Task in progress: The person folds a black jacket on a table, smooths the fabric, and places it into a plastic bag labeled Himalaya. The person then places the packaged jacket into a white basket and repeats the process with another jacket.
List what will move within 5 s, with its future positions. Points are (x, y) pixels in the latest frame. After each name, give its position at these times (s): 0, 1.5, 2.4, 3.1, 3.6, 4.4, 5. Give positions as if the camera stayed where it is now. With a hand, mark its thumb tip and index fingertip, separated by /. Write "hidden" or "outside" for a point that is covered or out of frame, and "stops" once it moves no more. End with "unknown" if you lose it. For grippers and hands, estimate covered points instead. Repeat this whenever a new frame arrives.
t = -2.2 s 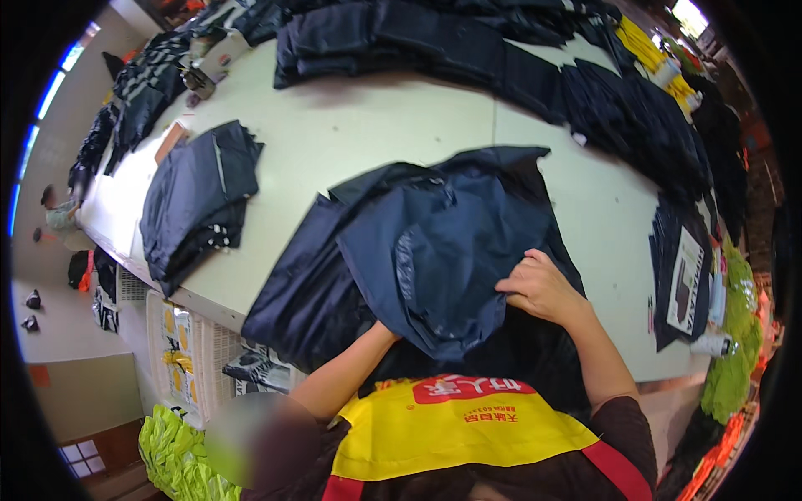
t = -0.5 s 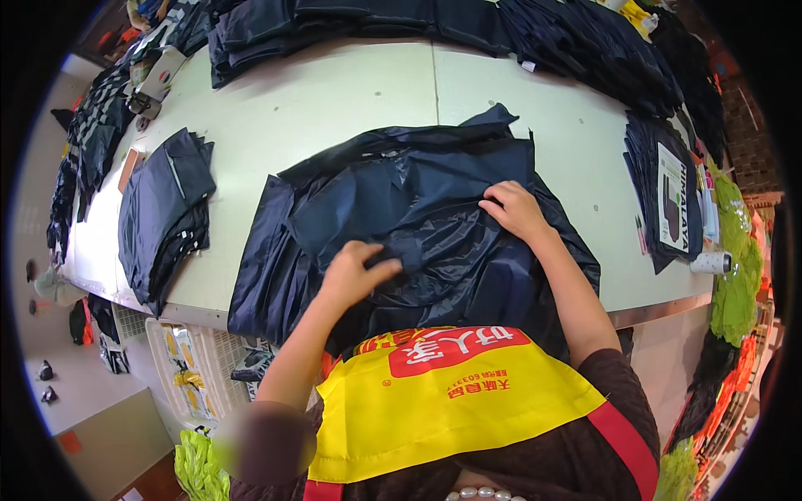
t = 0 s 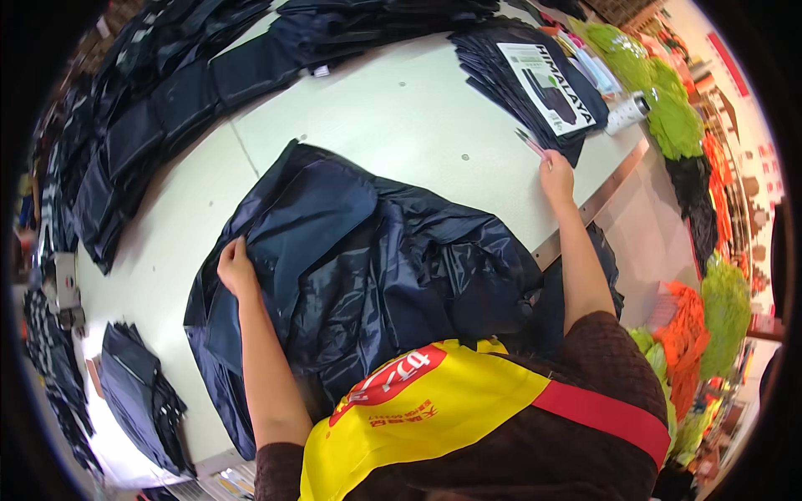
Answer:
dark navy rain jacket: (357, 282) (311, 319) (320, 318) (310, 315) (328, 305) (334, 283) (310, 308)
pink thread snips: (533, 145) (249, 266) (399, 135) (418, 140) (482, 177) stops
left hand: (240, 238)/(239, 240) (218, 337)/(219, 332) (344, 480)/(341, 473) (205, 335)/(202, 335) (247, 368)/(246, 362) (342, 328)/(311, 290) (335, 316)/(323, 300)
right hand: (543, 159)/(545, 153) (266, 258)/(266, 245) (410, 141)/(409, 143) (418, 146)/(423, 141) (410, 231)/(399, 194) (367, 198)/(386, 154) (304, 309)/(289, 295)

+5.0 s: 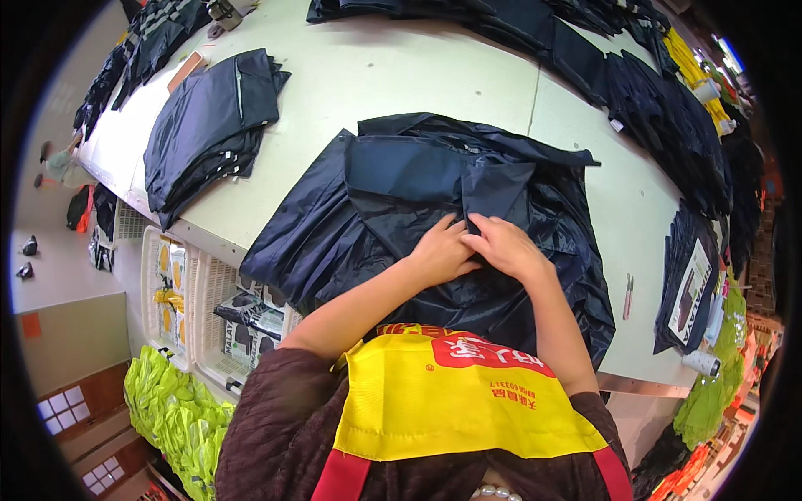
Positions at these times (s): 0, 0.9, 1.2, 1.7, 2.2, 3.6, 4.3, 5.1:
dark navy rain jacket: (432, 232) (456, 244) (456, 235) (454, 239) (453, 240) (451, 246) (454, 240) (456, 241)
left hand: (473, 264)/(479, 245) (461, 244)/(470, 208) (450, 302)/(470, 246) (461, 244)/(454, 236) (458, 240)/(463, 222) (469, 216)/(467, 197) (468, 198)/(470, 185) (477, 160)/(479, 147)
right hand: (475, 237)/(474, 216) (473, 234)/(483, 203) (478, 273)/(478, 226) (473, 265)/(481, 226) (480, 249)/(478, 226) (477, 218)/(477, 213) (484, 198)/(484, 192) (486, 164)/(487, 159)

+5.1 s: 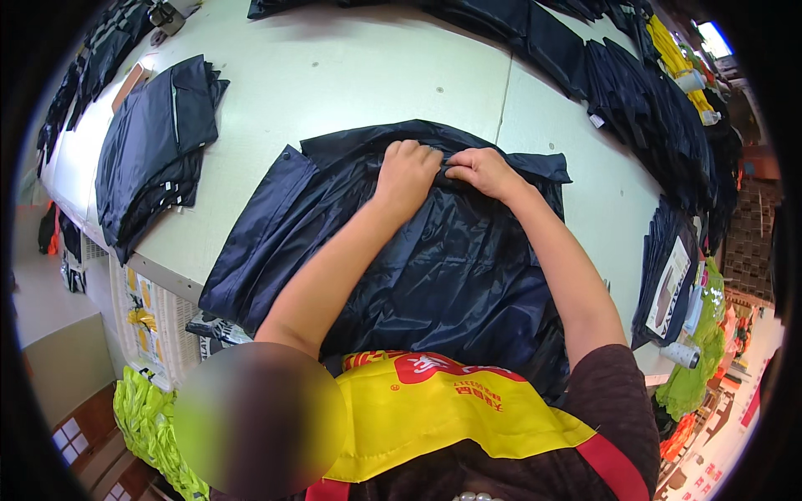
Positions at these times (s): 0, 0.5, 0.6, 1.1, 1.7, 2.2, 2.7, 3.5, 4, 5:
dark navy rain jacket: (420, 250) (417, 242) (420, 239) (419, 236) (432, 233) (438, 235) (437, 235) (447, 229) (459, 232) (417, 240)
left hand: (437, 170)/(440, 155) (446, 145)/(437, 142) (448, 136)/(442, 132) (454, 147)/(453, 136) (459, 118)/(452, 114) (477, 169)/(488, 159) (485, 161)/(491, 149) (487, 126)/(481, 114) (514, 139)/(502, 132) (358, 147)/(337, 118)
right hand: (448, 174)/(449, 166) (455, 113)/(453, 105) (454, 127)/(451, 121) (464, 122)/(467, 117) (515, 125)/(515, 120) (499, 142)/(505, 140) (497, 137)/(496, 133) (512, 121)/(510, 119) (520, 135)/(518, 132) (486, 127)/(487, 106)

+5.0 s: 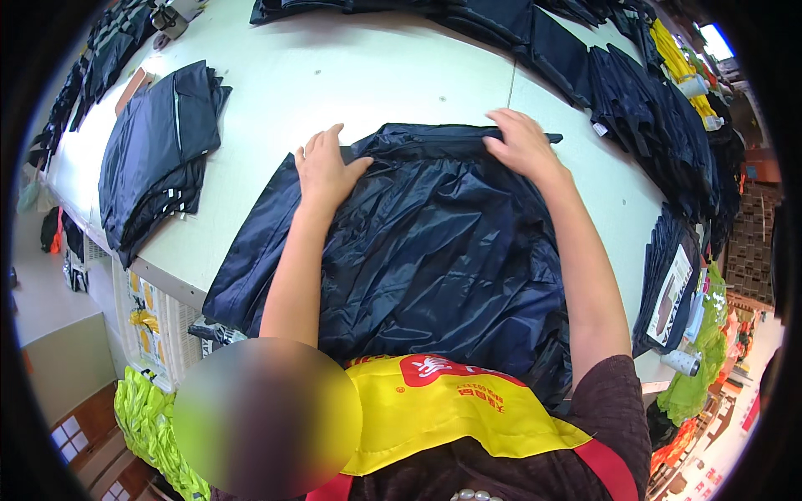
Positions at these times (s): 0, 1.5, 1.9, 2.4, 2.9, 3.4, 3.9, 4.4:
dark navy rain jacket: (420, 250) (387, 240) (397, 250) (388, 249) (384, 248) (387, 257) stops
left hand: (362, 157)/(340, 127) (348, 120)/(338, 121) (404, 143)/(399, 131) (398, 139)/(396, 134) (337, 127)/(335, 131) (245, 377)/(248, 372) (275, 358)/(279, 356) (271, 360)/(275, 359)
right hand: (489, 137)/(491, 115) (409, 151)/(400, 124) (409, 153)/(399, 122) (411, 150)/(406, 116) (412, 149)/(409, 116) (573, 202)/(586, 185) (596, 310)/(605, 306) (600, 312)/(601, 313)

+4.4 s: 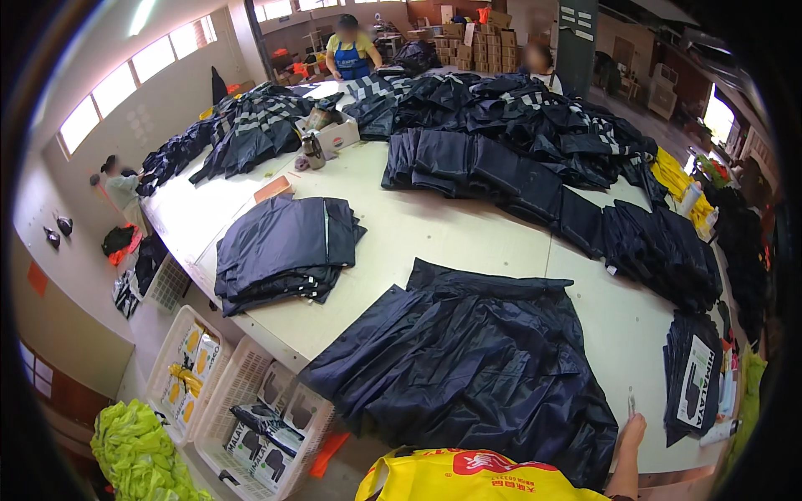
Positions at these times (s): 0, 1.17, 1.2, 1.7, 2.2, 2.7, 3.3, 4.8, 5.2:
dark navy rain jacket: (470, 363) (445, 368) (445, 367) (442, 365) (447, 367) (472, 373) (482, 364) (486, 351) (482, 351)
pink thread snips: (632, 405) (437, 290) (433, 290) (409, 290) (404, 286) (571, 287) (605, 341) (523, 391) (457, 384)
left hand: (328, 445)/(330, 447) (413, 288)/(409, 287) (412, 288)/(408, 288) (404, 290)/(404, 293) (402, 292)/(401, 292) (397, 273)/(395, 272) (407, 309)/(378, 284) (416, 356)/(408, 331) (365, 389)/(347, 354)
right hand: (633, 419)/(634, 419) (469, 294)/(455, 311) (464, 293)/(450, 310) (424, 291)/(417, 309) (415, 289)/(410, 306) (559, 306)/(566, 309) (581, 356)/(592, 361) (542, 389)/(542, 372) (577, 390)/(578, 386)

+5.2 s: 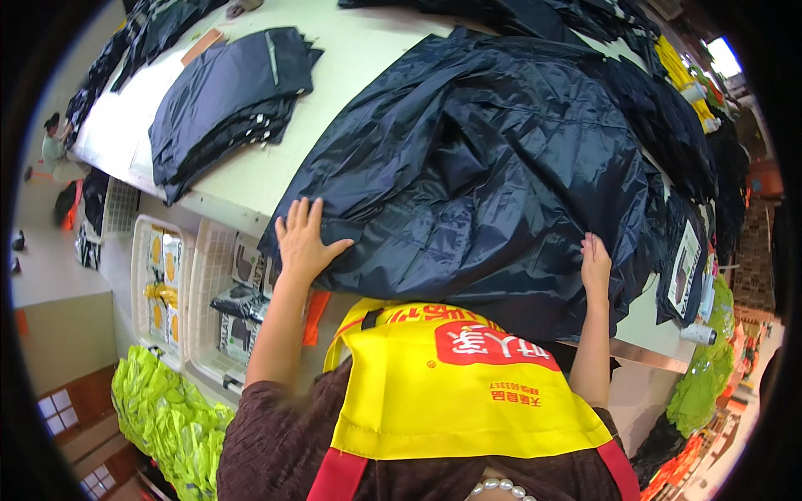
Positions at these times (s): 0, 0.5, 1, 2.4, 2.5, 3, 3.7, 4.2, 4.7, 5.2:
dark navy rain jacket: (476, 182) (456, 187) (465, 194) (444, 196) (440, 192) (438, 207) (412, 233) (449, 206) (528, 203) (508, 185)
pink thread snips: (469, 220) (372, 205) (420, 219) (507, 189) (509, 192) (450, 219) (360, 261) (426, 236) (638, 299) (612, 309)
left hand: (346, 239)/(317, 200) (309, 232)/(313, 222) (385, 253)/(391, 240) (465, 248)/(452, 243) (464, 250)/(451, 242) (345, 280)/(339, 269) (289, 276)/(295, 276) (232, 262)/(237, 255) (510, 291)/(530, 260) (402, 204)/(397, 202)
right hand: (585, 240)/(584, 236) (367, 218)/(366, 215) (412, 240)/(410, 241) (493, 202)/(498, 203) (495, 199)/(501, 200) (486, 235)/(496, 231) (347, 280)/(358, 277) (412, 257)/(413, 260) (628, 295)/(637, 290) (607, 301)/(601, 299)

